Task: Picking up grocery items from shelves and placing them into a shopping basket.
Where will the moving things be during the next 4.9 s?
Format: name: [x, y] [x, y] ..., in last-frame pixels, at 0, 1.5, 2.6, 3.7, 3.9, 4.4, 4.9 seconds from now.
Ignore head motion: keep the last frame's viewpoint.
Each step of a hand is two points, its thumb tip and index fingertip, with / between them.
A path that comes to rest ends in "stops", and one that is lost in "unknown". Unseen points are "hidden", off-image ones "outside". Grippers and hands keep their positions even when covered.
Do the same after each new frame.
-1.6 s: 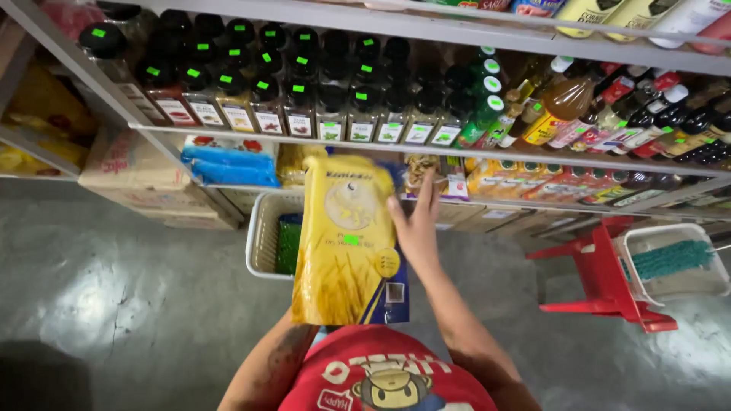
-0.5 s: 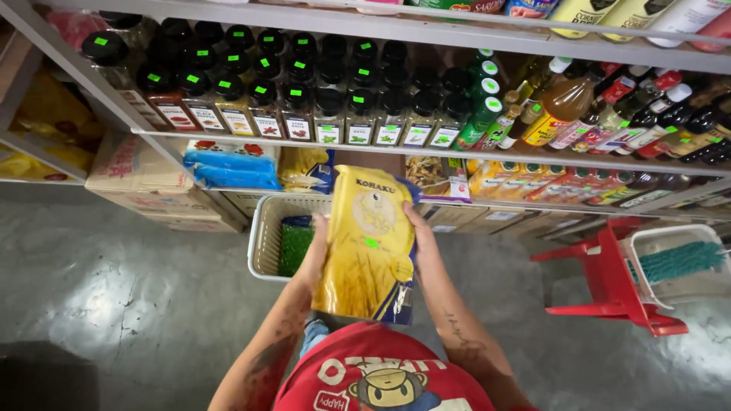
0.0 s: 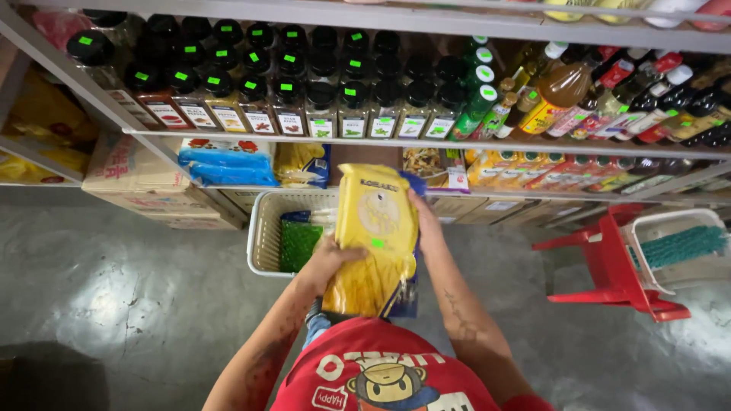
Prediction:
yellow and blue Kohaku rice bag: [375, 242] [362, 262] [319, 164] [297, 144] stops
light green Mission wraps pack: [300, 245] [300, 245] [300, 245] [300, 245] [300, 245] [298, 238] [337, 235]
left hand: [368, 255]/[371, 236] [356, 278]/[357, 257] [292, 159]/[292, 161] [313, 253]/[309, 260] [320, 261]/[309, 263] [325, 260]/[319, 260] [311, 240]/[332, 236]
right hand: [413, 189]/[400, 188] [377, 278]/[371, 265] [345, 152]/[350, 148] [326, 215]/[323, 208] [323, 225]/[322, 208] [314, 237]/[315, 233] [395, 242]/[399, 247]

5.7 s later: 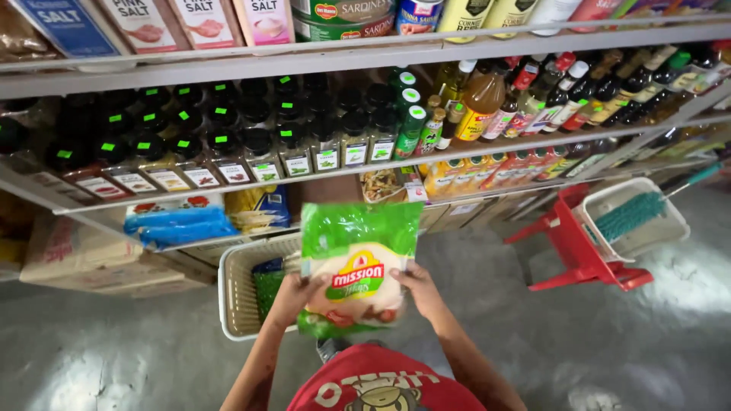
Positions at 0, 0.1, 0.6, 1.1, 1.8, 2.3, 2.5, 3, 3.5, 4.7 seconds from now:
light green Mission wraps pack: [358, 269] [351, 263] [353, 266] [399, 254] [413, 236] [415, 229] [412, 229] [414, 244] [421, 245] [374, 283]
left hand: [324, 282]/[325, 283] [322, 276]/[322, 287] [349, 256]/[353, 271] [378, 255]/[389, 266] [336, 231]/[369, 235] [358, 251]/[360, 256] [349, 248]/[351, 247] [370, 285]/[356, 243] [359, 278]/[364, 267] [345, 302]/[342, 287]
right hand: [394, 274]/[389, 264] [394, 270]/[389, 262] [379, 275]/[380, 270] [376, 261]/[382, 237] [435, 231]/[437, 230] [445, 224]/[446, 215] [445, 225]/[443, 216] [457, 235]/[456, 228] [476, 241]/[470, 236] [405, 299]/[401, 297]

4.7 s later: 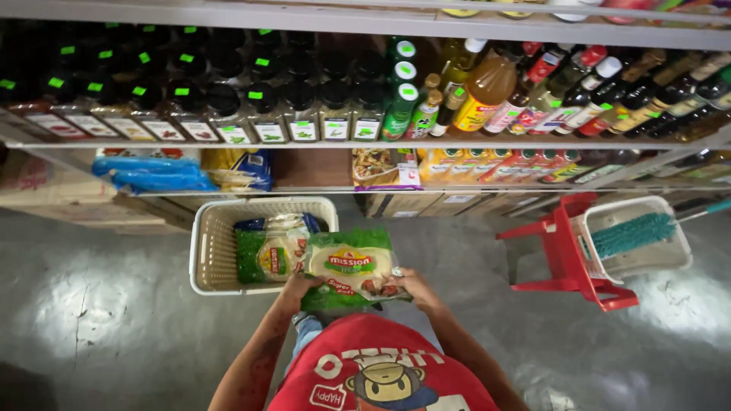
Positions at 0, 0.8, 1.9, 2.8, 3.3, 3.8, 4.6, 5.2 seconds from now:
light green Mission wraps pack: [351, 269] [240, 202] [288, 120] [276, 121] [294, 129] stops
light green Mission wraps pack: [272, 258] [272, 258] [272, 258] [272, 258] [272, 258] [258, 261] [288, 259] [385, 274]
left hand: [325, 280]/[324, 264] [315, 265]/[312, 249] [329, 200]/[320, 188] [328, 192]/[314, 178] [311, 263]/[306, 259] [311, 281]/[309, 282] [282, 279]/[281, 278] [350, 294]/[353, 282]
right hand: [388, 279]/[384, 276] [370, 269]/[372, 250] [366, 196]/[367, 189] [346, 193]/[350, 181] [310, 225]/[303, 220] [286, 242]/[286, 236] [325, 265]/[330, 270] [424, 280]/[415, 273]

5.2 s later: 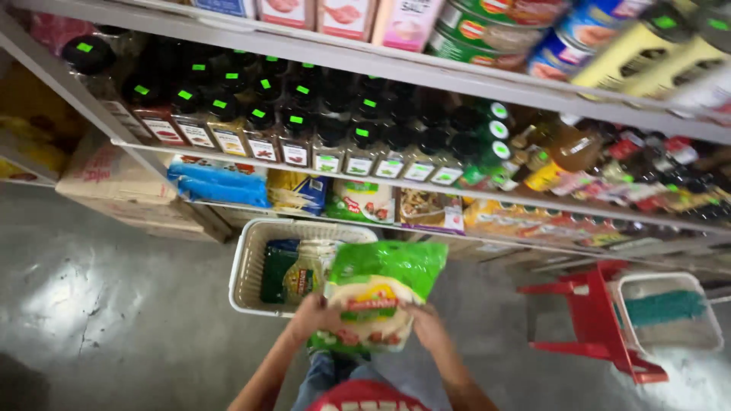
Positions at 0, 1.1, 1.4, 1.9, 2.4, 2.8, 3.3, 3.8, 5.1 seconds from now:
light green Mission wraps pack: [375, 297] [357, 279] [368, 254] [342, 254] [310, 219] [303, 213] [304, 208] [304, 205] [316, 205]
left hand: [341, 313]/[345, 302] [326, 259]/[336, 262] [327, 256]/[335, 252] [293, 172]/[305, 171] [297, 151]/[306, 158] [299, 152]/[306, 159] [288, 151]/[290, 160] [280, 149]/[290, 150] [309, 165]/[307, 163]
right hand: [410, 306]/[402, 298] [396, 279]/[391, 280] [402, 277]/[405, 256] [401, 273]/[397, 262] [346, 220]/[327, 211] [345, 210]/[322, 203] [348, 206]/[321, 200] [337, 201]/[321, 200] [356, 213]/[343, 202]

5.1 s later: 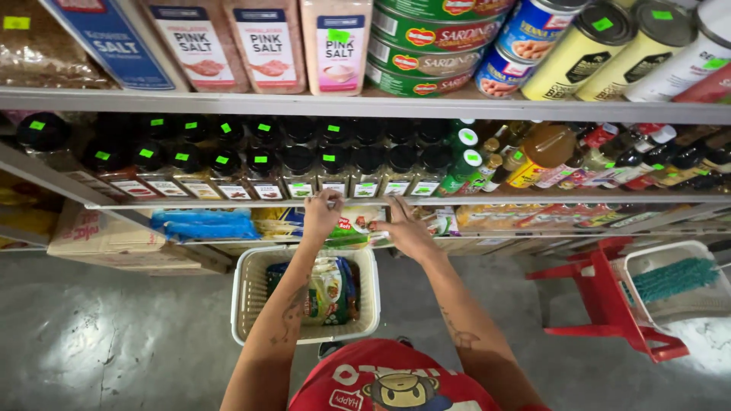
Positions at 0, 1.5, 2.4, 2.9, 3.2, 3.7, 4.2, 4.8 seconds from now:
light green Mission wraps pack: [356, 239] [343, 245] [322, 259] [379, 267] [387, 279] [382, 284] [413, 273] [384, 305]
left hand: [343, 199]/[340, 197] [332, 193]/[324, 189] [299, 202]/[296, 200] [326, 277]/[349, 277] [354, 288]/[353, 290] [358, 292]/[359, 289] [377, 311]/[376, 298] [353, 315]/[357, 317]
right hand: [391, 238]/[378, 230] [379, 235]/[362, 229] [363, 248]/[347, 247] [413, 276]/[412, 264] [422, 283]/[420, 275] [425, 293]/[420, 284] [430, 284]/[426, 271] [419, 307]/[422, 301]

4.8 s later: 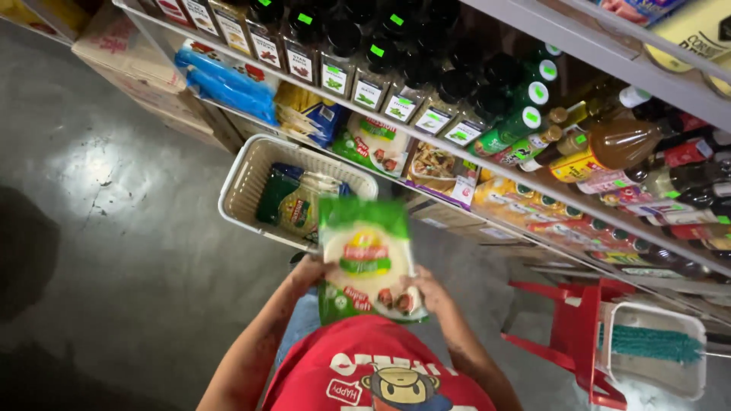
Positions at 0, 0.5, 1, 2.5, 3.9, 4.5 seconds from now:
light green Mission wraps pack: [367, 259] [369, 233] [389, 172] [417, 94] stops
dark green Mission wraps pack: [288, 205] [288, 205] [288, 205] [263, 173] hidden [434, 183]
left hand: [334, 257]/[336, 260] [338, 261]/[340, 252] [356, 189]/[359, 172] [363, 239]/[358, 235] [330, 195]/[344, 203] [354, 204]/[360, 202]
right hand: [400, 274]/[405, 269] [396, 279]/[397, 267] [408, 209]/[411, 198] [335, 193]/[337, 182] [430, 215]/[422, 201] [423, 233]/[420, 227]

